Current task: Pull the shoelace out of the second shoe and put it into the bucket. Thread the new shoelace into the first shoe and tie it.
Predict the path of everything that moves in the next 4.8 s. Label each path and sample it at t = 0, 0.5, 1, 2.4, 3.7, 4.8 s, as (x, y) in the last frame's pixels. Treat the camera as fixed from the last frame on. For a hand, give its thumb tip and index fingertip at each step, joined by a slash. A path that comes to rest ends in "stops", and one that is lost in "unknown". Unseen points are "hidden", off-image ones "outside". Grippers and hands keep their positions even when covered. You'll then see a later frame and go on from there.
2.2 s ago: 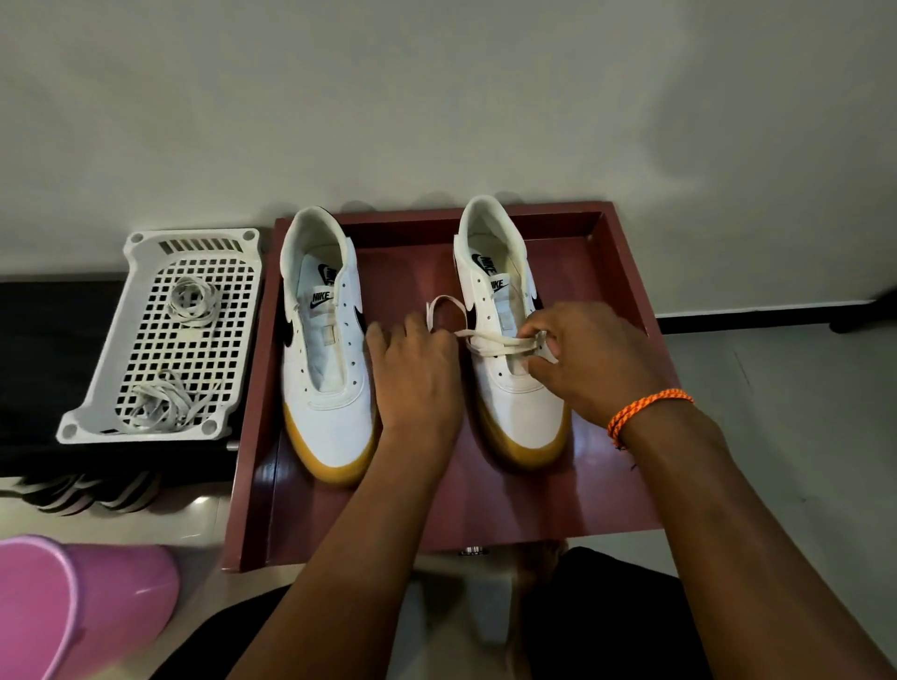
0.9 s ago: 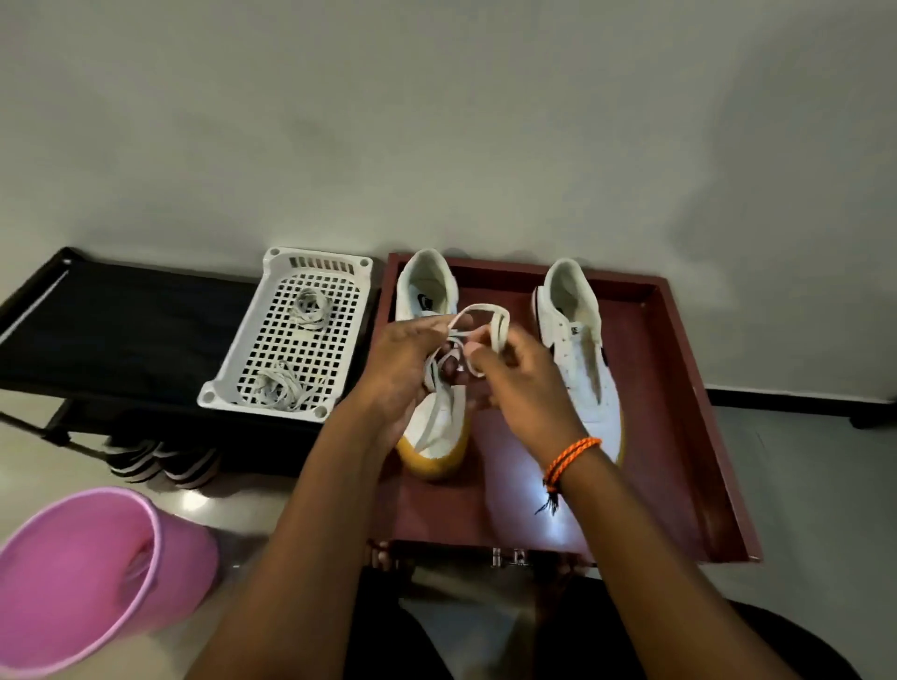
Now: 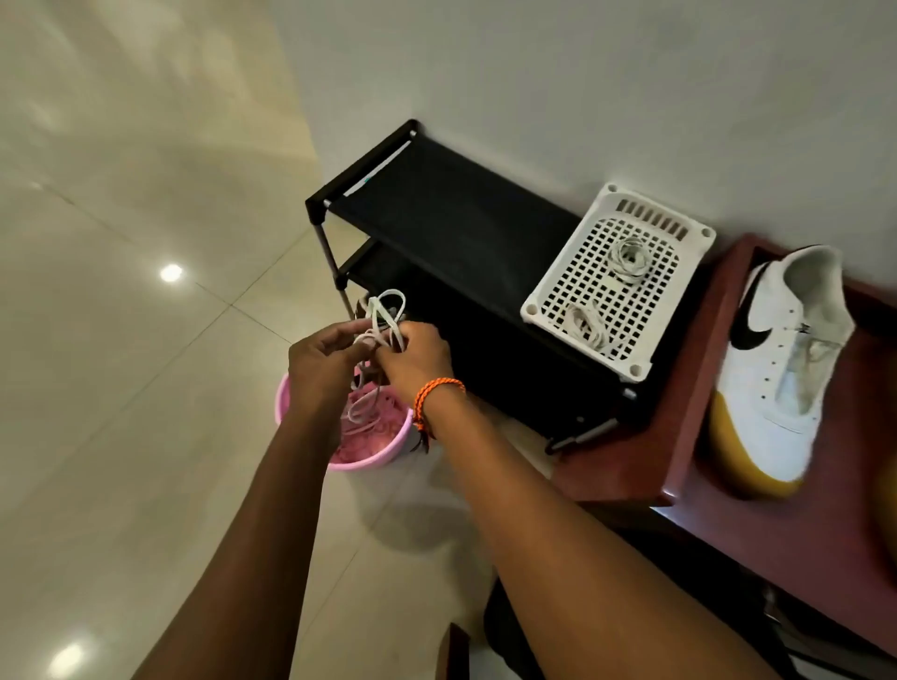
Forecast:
old white shoelace: (376, 336) (365, 420) stops
new white shoelace: (586, 325) (586, 325) hidden (837, 325) outside outside
coiled white shoelace: (631, 258) (631, 258) (631, 258) outside outside outside
white Nike sneaker: (889, 502) (889, 502) (889, 502) (889, 502) outside outside
left hand: (366, 348)/(372, 326) (341, 378)/(354, 360) (556, 311)/(583, 288) (829, 338)/(860, 339) outside (770, 378)/(784, 329)
right hand: (371, 346)/(380, 349) (389, 383)/(376, 375) (566, 291)/(552, 287) outside outside (876, 400)/(851, 375)

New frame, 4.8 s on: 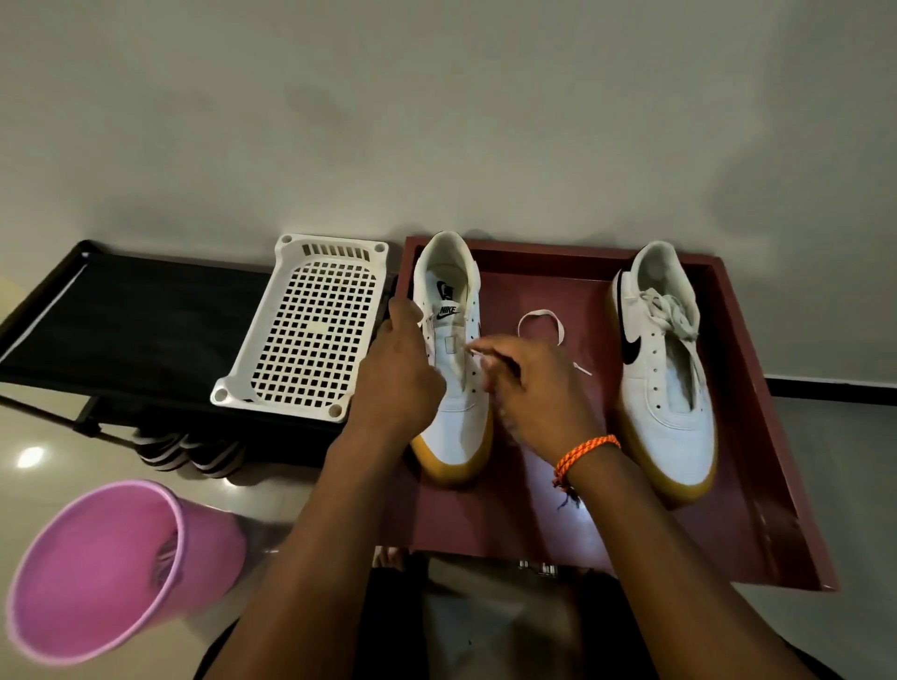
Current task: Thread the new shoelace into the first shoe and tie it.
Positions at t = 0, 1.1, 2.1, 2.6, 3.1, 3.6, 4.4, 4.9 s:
new white shoelace: (538, 331) (533, 335) (538, 342) (543, 342) (540, 342) (540, 337) (489, 381) (492, 383)
white Nike sneaker: (451, 362) (468, 355) (472, 357) stops
left hand: (428, 370)/(419, 323) (445, 400)/(455, 323) (449, 402)/(449, 336) (451, 400)/(443, 390) (454, 402)/(443, 396) (465, 404)/(446, 395) (421, 298)/(422, 300) (466, 356)/(459, 371)
right hand: (495, 358)/(470, 344) (476, 377)/(464, 378) (473, 391)/(468, 388) (485, 389)/(472, 390) (479, 386)/(463, 385) (478, 387)/(481, 374) (481, 389)/(476, 380) (478, 394)/(474, 377)

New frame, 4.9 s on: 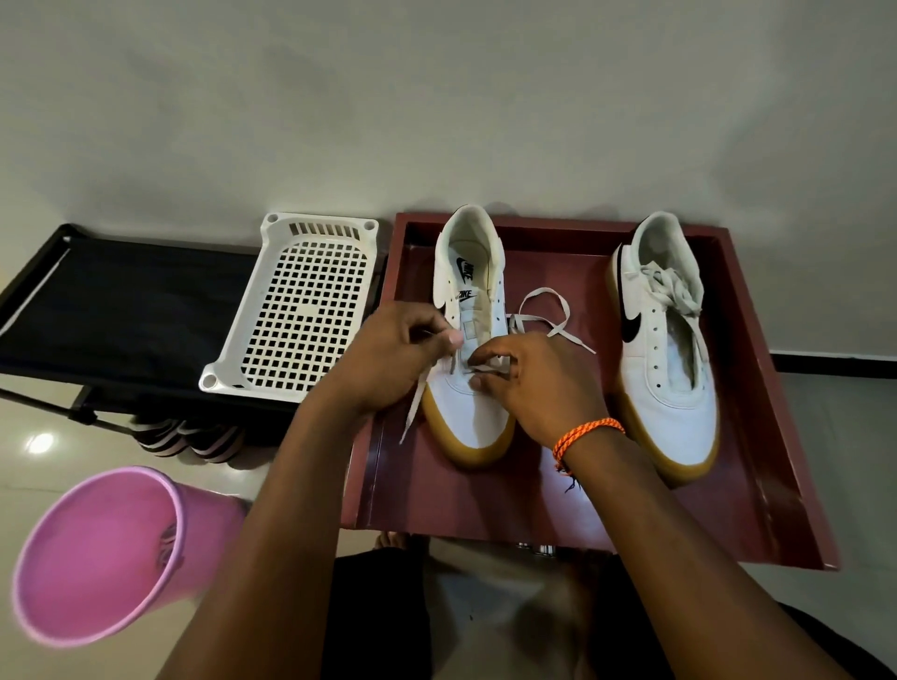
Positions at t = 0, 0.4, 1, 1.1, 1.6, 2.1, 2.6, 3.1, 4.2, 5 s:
new white shoelace: (488, 365) (452, 355) (453, 366) (452, 360) (450, 357) (508, 353) (503, 340) (441, 305) (382, 370) (499, 330)
left hand: (459, 337)/(452, 352) (376, 241)/(389, 247) (454, 315)/(451, 342) (446, 290)/(448, 316) (438, 323)/(451, 316) (480, 375)/(473, 361) (492, 337)/(492, 343) (405, 281)/(419, 296) (522, 303)/(528, 325) (497, 315)/(497, 330)
right hand: (473, 376)/(469, 358) (474, 375)/(472, 355) (471, 377)/(470, 357) (471, 375)/(471, 357) (487, 354)/(493, 369) (531, 318)/(549, 352) (521, 319)/(509, 330) (543, 295)/(527, 319) (515, 330)/(506, 333) (523, 326)/(519, 314)

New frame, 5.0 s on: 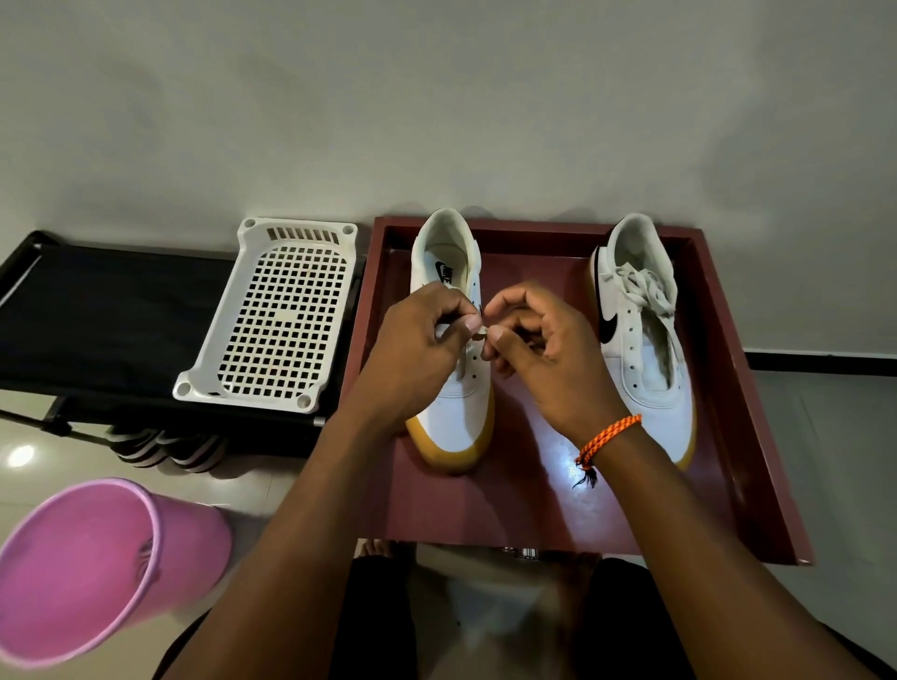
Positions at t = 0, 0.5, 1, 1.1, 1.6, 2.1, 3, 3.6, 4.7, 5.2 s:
new white shoelace: (474, 334) (477, 343) (451, 358) (455, 367) (379, 359) (381, 356) (465, 371) (464, 379) (509, 338) (509, 373)
left hand: (472, 318)/(472, 333) (480, 333)/(483, 339) (449, 349)/(451, 352) (453, 355)/(455, 359) (456, 365)/(468, 376) (452, 367)/(455, 386) (471, 398)/(466, 366) (471, 394)/(467, 377) (473, 401)/(465, 376) (451, 392)/(419, 392)
right hand: (498, 329)/(494, 318) (500, 336)/(495, 319) (489, 368)/(477, 323) (475, 388)/(473, 322) (481, 394)/(479, 321) (490, 385)/(478, 319) (507, 296)/(507, 324) (469, 358)/(477, 379) (535, 295)/(562, 324) (525, 364)/(526, 352)

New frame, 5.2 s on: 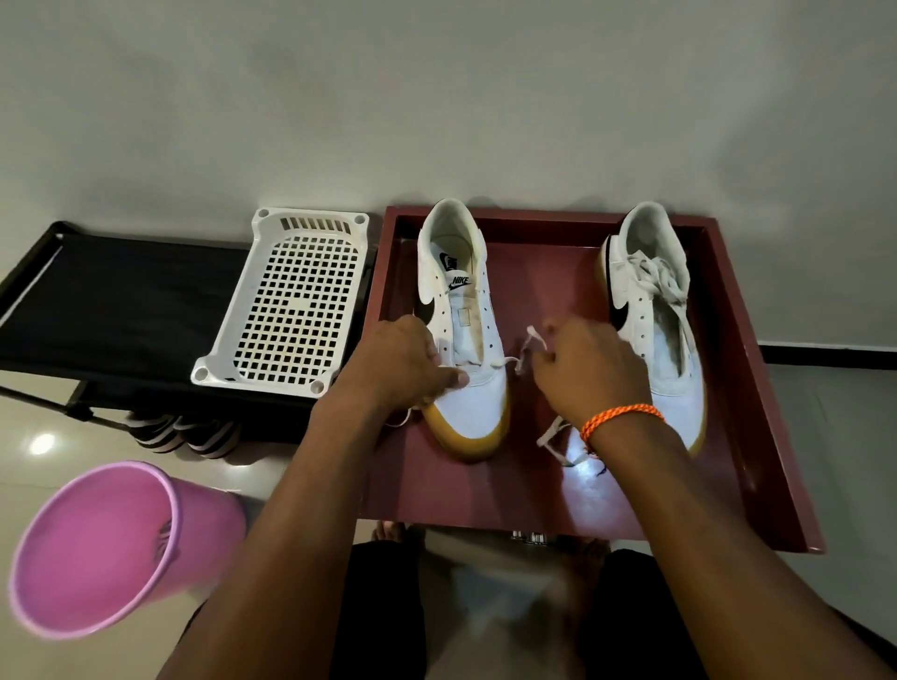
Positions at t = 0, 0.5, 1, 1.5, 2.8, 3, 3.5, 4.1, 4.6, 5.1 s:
new white shoelace: (519, 360) (462, 367) (493, 366) hidden (565, 516) (522, 400) (466, 374) (487, 367) (513, 375) hidden
white Nike sneaker: (461, 331) (459, 349) stops
left hand: (462, 378)/(430, 378) (421, 358)/(418, 379) (441, 203)/(462, 249) unknown
right hand: (535, 351)/(536, 340) (484, 361)/(497, 378) (551, 259)/(534, 312) unknown

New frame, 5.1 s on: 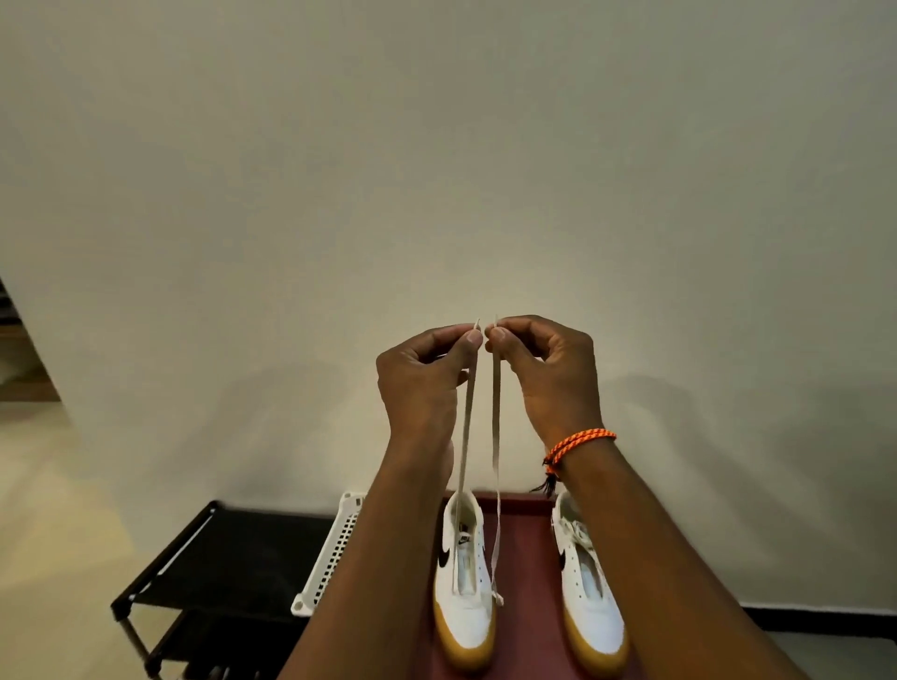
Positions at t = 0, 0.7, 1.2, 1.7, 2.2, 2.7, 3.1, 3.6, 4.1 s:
new white shoelace: (479, 463) (477, 503) (484, 603) (466, 597) (463, 597) (483, 539) (490, 465) (478, 619) (467, 601)
left hand: (474, 337)/(474, 329) (449, 332)/(453, 330) (429, 581)/(449, 572) (443, 589)/(443, 600) (426, 557)/(434, 543) (466, 390)/(465, 383) (476, 312)/(474, 305) (450, 400)/(460, 395) (446, 587)/(436, 586)
right hand: (496, 332)/(491, 331) (501, 333)/(493, 338) (507, 568)/(486, 574) (482, 597)/(482, 595) (482, 553)/(473, 549) (494, 393)/(491, 393) (509, 303)/(504, 310) (498, 419)/(492, 424) (485, 597)/(484, 593)

